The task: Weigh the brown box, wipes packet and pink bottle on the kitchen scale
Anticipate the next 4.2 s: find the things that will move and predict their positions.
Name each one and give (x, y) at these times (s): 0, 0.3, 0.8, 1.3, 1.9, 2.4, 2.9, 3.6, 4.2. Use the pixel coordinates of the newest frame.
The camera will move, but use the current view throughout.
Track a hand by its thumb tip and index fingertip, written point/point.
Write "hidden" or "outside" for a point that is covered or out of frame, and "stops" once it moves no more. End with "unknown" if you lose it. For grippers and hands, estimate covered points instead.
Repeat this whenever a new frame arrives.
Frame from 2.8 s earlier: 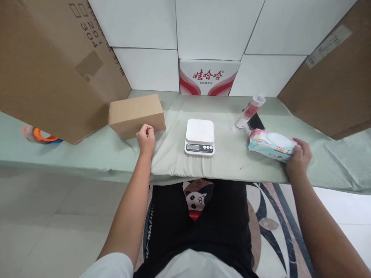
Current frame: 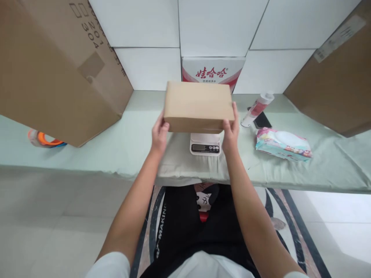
small brown cardboard box: (199, 107) (211, 117) (211, 118) (211, 119) (198, 111) (131, 116) stops
white bottle with pink label: (257, 110) (257, 110) (257, 110) (257, 110) (257, 110) (257, 110) (257, 110) (259, 107) (226, 107)
left hand: (174, 124)/(173, 112) (184, 130)/(184, 118) (183, 128)/(183, 119) (184, 130)/(183, 121) (171, 127)/(169, 117) (104, 129)/(108, 127) (117, 133)/(113, 127) (180, 109)/(184, 112) (190, 117)/(188, 120)
right hand: (223, 120)/(230, 103) (235, 127)/(237, 114) (231, 131)/(235, 122) (232, 131)/(233, 123) (216, 130)/(228, 112) (150, 124)/(156, 112) (214, 139)/(224, 121) (246, 114)/(257, 110) (215, 118)/(220, 113)

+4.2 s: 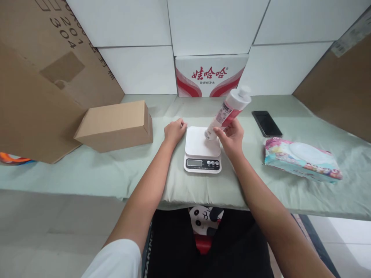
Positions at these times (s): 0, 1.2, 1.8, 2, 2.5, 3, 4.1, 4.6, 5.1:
white bottle with pink label: (227, 114) (206, 123) (206, 123) (206, 123) (206, 123) (206, 123) (254, 108) (256, 111) (256, 111)
left hand: (185, 124)/(183, 127) (185, 125)/(183, 128) (185, 125)/(183, 128) (185, 125)/(183, 128) (185, 125)/(183, 128) (185, 125)/(183, 128) (185, 125)/(183, 128) (183, 121)/(182, 125) (293, 174)/(284, 135)
right hand: (214, 128)/(219, 120) (236, 122)/(235, 125) (232, 122)/(235, 129) (232, 123)/(235, 129) (231, 123)/(235, 129) (231, 122)/(234, 128) (241, 115)/(248, 113) (259, 119)/(278, 111) (344, 172)/(342, 163)

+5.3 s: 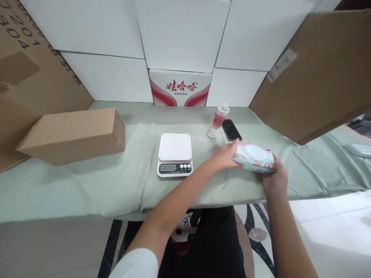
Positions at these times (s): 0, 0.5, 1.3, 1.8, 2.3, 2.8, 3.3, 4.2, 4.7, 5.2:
colourful wet wipes packet: (254, 157) (183, 133) (178, 137) (178, 138) (178, 138) (177, 139) (177, 138) (233, 150) (256, 163) (256, 163)
left hand: (246, 169)/(239, 138) (178, 149)/(168, 119) (166, 152)/(160, 124) (162, 152)/(157, 122) (161, 151)/(158, 123) (162, 150)/(159, 124) (164, 151)/(161, 125) (216, 162)/(213, 129) (212, 161)/(213, 135) (29, 153)/(31, 148)
right hand: (274, 160)/(269, 152) (193, 137)/(199, 122) (185, 144)/(191, 127) (207, 135)/(204, 124) (189, 144)/(193, 127) (188, 142)/(191, 129) (182, 151)/(190, 127) (236, 162)/(245, 140) unknown

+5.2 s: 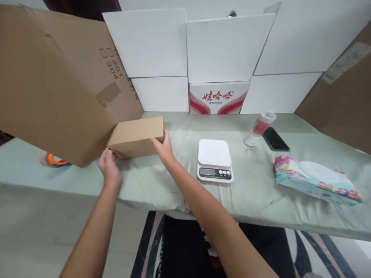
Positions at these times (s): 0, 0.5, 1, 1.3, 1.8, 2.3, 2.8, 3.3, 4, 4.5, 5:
small brown cardboard box: (136, 137) (214, 120) (220, 135) (221, 138) (221, 138) (220, 138) (220, 138) (220, 138) (220, 138) (220, 138) (225, 139)
left hand: (109, 149)/(109, 146) (175, 137)/(175, 132) (185, 137)/(186, 139) (187, 139)/(188, 140) (188, 140)/(187, 141) (171, 130)/(168, 135) (170, 134)/(163, 140) (162, 131)/(159, 130) (168, 129)/(164, 121) (178, 134)/(179, 125) (182, 137)/(183, 126)
right hand: (149, 136)/(161, 126) (233, 141)/(245, 121) (240, 153)/(256, 132) (241, 156)/(255, 135) (247, 155)/(258, 134) (262, 141)/(256, 153) (252, 143)/(255, 154) (252, 145)/(257, 154) (251, 142)/(257, 153) (251, 142)/(256, 151) (255, 141)/(254, 145)

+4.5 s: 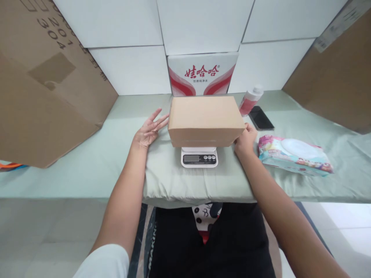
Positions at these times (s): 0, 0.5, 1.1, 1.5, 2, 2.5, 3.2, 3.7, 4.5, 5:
small brown cardboard box: (205, 121) (211, 122) (155, 108) (128, 119) (125, 119) (122, 118) stops
white bottle with pink label: (250, 100) (250, 100) (250, 100) (250, 100) (250, 100) (250, 100) (247, 108) (239, 100) (201, 115) (201, 116)
right hand: (238, 123)/(243, 132) (242, 121)/(241, 126) (185, 125)/(191, 101) (140, 123)/(150, 107) (146, 131)/(153, 114) (140, 139)/(148, 119) (242, 112)/(259, 105) (226, 111)/(232, 106) (196, 131)/(197, 117) (201, 126)/(205, 109)

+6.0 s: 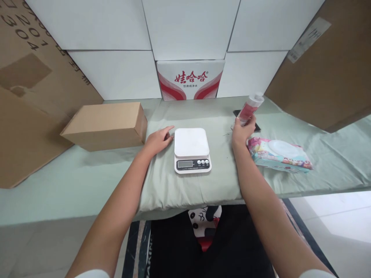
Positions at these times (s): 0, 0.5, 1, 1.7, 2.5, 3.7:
colourful wet wipes packet: (280, 154) (280, 154) (278, 155) (253, 142) (192, 132) (192, 134)
left hand: (172, 138)/(174, 128) (171, 135)/(173, 128) (226, 152)/(224, 141) (241, 156)/(237, 121) (178, 147)/(171, 121) (180, 146)/(172, 121)
right hand: (238, 118)/(250, 113) (243, 139)/(262, 122) (296, 165)/(305, 148) (265, 149)/(275, 130) (201, 139)/(211, 117) (205, 139)/(213, 120)

